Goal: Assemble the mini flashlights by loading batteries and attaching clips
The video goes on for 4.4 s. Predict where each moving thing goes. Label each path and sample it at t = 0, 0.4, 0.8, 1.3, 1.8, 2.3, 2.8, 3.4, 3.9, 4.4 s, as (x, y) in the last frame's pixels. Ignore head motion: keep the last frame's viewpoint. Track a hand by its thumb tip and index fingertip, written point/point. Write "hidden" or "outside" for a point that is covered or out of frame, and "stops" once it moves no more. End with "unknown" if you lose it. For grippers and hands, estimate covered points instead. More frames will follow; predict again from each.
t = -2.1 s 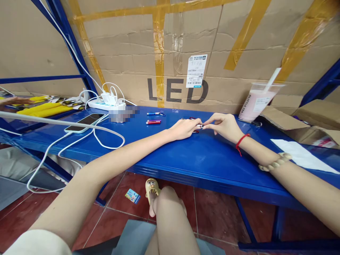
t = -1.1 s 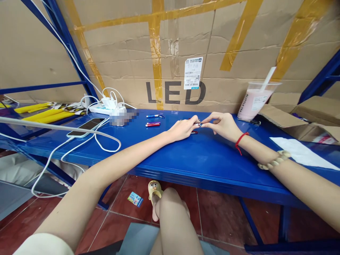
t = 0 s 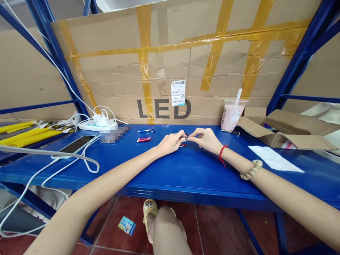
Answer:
purple mini flashlight: (184, 138) (184, 139) (184, 139) (184, 135) (181, 132) (177, 130) (179, 133) stops
red mini flashlight: (183, 146) (183, 146) (183, 146) (183, 146) (183, 146) (181, 145) (185, 137) (187, 132) (185, 134) (184, 134)
left hand: (185, 139)/(186, 139) (185, 140)/(186, 140) (185, 139)/(187, 139) (184, 136)/(186, 136) (181, 133)/(182, 135) (178, 130)/(177, 135) (183, 134)/(180, 136) (181, 133)/(179, 136) (182, 134)/(180, 136) (182, 136)/(180, 137)
right hand: (187, 138)/(189, 140) (187, 140)/(189, 140) (186, 139)/(188, 139) (186, 135)/(187, 136) (184, 140)/(184, 132) (183, 145)/(183, 147) (185, 138)/(185, 139) (187, 136)/(180, 133) (183, 140)/(180, 139) (184, 142)/(180, 142)

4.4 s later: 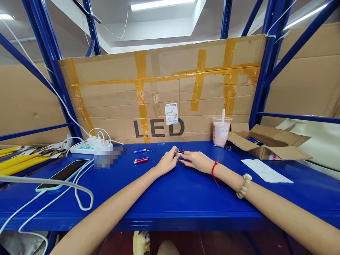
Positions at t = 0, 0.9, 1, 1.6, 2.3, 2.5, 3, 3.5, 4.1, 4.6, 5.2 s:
purple mini flashlight: (176, 152) (181, 151) (180, 151) (177, 153) hidden hidden hidden hidden (139, 157) (143, 155) (143, 155)
red mini flashlight: (181, 153) (183, 146) (183, 146) (182, 151) (179, 156) (176, 156) stops
left hand: (180, 154)/(178, 156) (183, 155)/(183, 156) (183, 154)/(182, 156) (181, 154)/(179, 155) (172, 156)/(172, 151) (173, 156)/(174, 153) (157, 153)/(151, 149) (156, 155)/(153, 153) (156, 154)/(153, 150) (155, 154)/(157, 151) (169, 147)/(169, 151)
right hand: (182, 161)/(179, 160) (185, 148)/(180, 147) (184, 148)/(180, 147) (185, 152)/(181, 151) (189, 154)/(186, 150) (189, 155)/(186, 151) stops

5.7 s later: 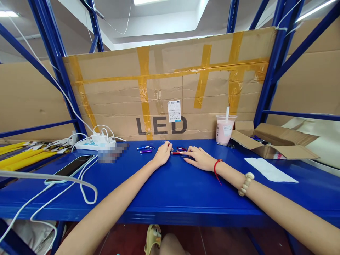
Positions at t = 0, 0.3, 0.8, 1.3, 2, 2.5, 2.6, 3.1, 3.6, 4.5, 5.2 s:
left hand: (171, 144)/(172, 148) (171, 144)/(172, 148) (171, 152)/(170, 150) (174, 153)/(174, 150) (172, 154)/(175, 152) (170, 154)/(170, 150) (171, 154)/(171, 151) (173, 155)/(170, 150) (174, 155)/(170, 151) (173, 156)/(165, 150) (175, 160)/(167, 151)
right hand: (185, 158)/(180, 153) (183, 160)/(178, 152) (186, 156)/(181, 154) (190, 154)/(182, 155) (191, 154)/(183, 154) (192, 154)/(184, 156) (192, 155)/(184, 155) (190, 156)/(184, 155) (190, 155)/(185, 154) (191, 152)/(187, 153) (191, 152)/(187, 153)

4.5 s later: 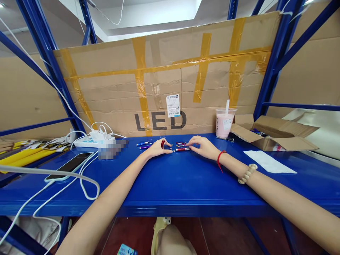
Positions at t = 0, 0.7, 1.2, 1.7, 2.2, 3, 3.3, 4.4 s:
red mini flashlight: (163, 144) (165, 145) (166, 146) (169, 146) (172, 146) (175, 153) (179, 148) (174, 146)
left hand: (172, 151)/(164, 145) (175, 155)/(166, 146) (174, 158)/(167, 147) (179, 156)/(171, 148) (178, 154)/(175, 149) (183, 144)/(181, 149) (186, 148)/(185, 153) (178, 139)/(180, 147)
right hand: (190, 146)/(186, 148) (191, 146)/(186, 148) (188, 153)/(184, 152) (185, 154)/(180, 151) (182, 157)/(180, 156) (184, 150)/(183, 150) (185, 143)/(184, 143) (183, 149)/(179, 145)

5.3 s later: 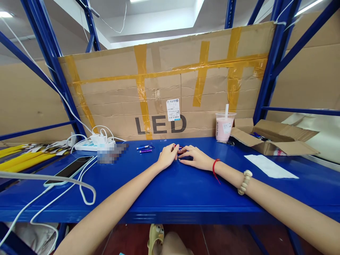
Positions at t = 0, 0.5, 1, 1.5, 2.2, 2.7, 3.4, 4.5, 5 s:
red mini flashlight: (176, 152) (177, 153) (179, 153) (179, 152) (178, 151) (170, 146) (171, 147) (174, 148) (177, 148)
right hand: (181, 162)/(177, 160) (180, 161)/(179, 161) (183, 159)/(182, 160) (184, 149)/(184, 150) (182, 154)/(179, 153) (185, 154)/(179, 149) (182, 161)/(179, 157) (182, 160)/(182, 160) (183, 156)/(184, 156)

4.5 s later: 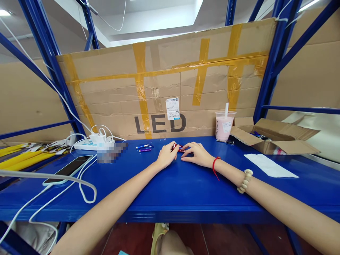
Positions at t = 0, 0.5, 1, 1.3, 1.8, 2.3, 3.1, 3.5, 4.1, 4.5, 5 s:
red mini flashlight: (173, 147) (176, 147) (179, 147) (177, 147) (166, 145) (169, 145) (179, 149) (179, 150) (181, 150) (185, 151) (185, 153)
left hand: (179, 145)/(176, 152) (181, 146)/(180, 149) (182, 149)/(181, 153) (180, 147)/(179, 152) (168, 148)/(168, 146) (174, 149)/(172, 149) (185, 149)/(181, 151) (186, 152)/(180, 148) (178, 144)/(179, 147) (182, 151)/(182, 154) (184, 155)/(185, 157)
right hand: (181, 159)/(181, 159) (182, 155)/(183, 155) (184, 146)/(181, 146) (183, 148)/(179, 146) (185, 146)/(181, 143) (184, 147)/(180, 145) (183, 145)/(179, 150) (182, 148)/(184, 148) (190, 139)/(190, 140) stops

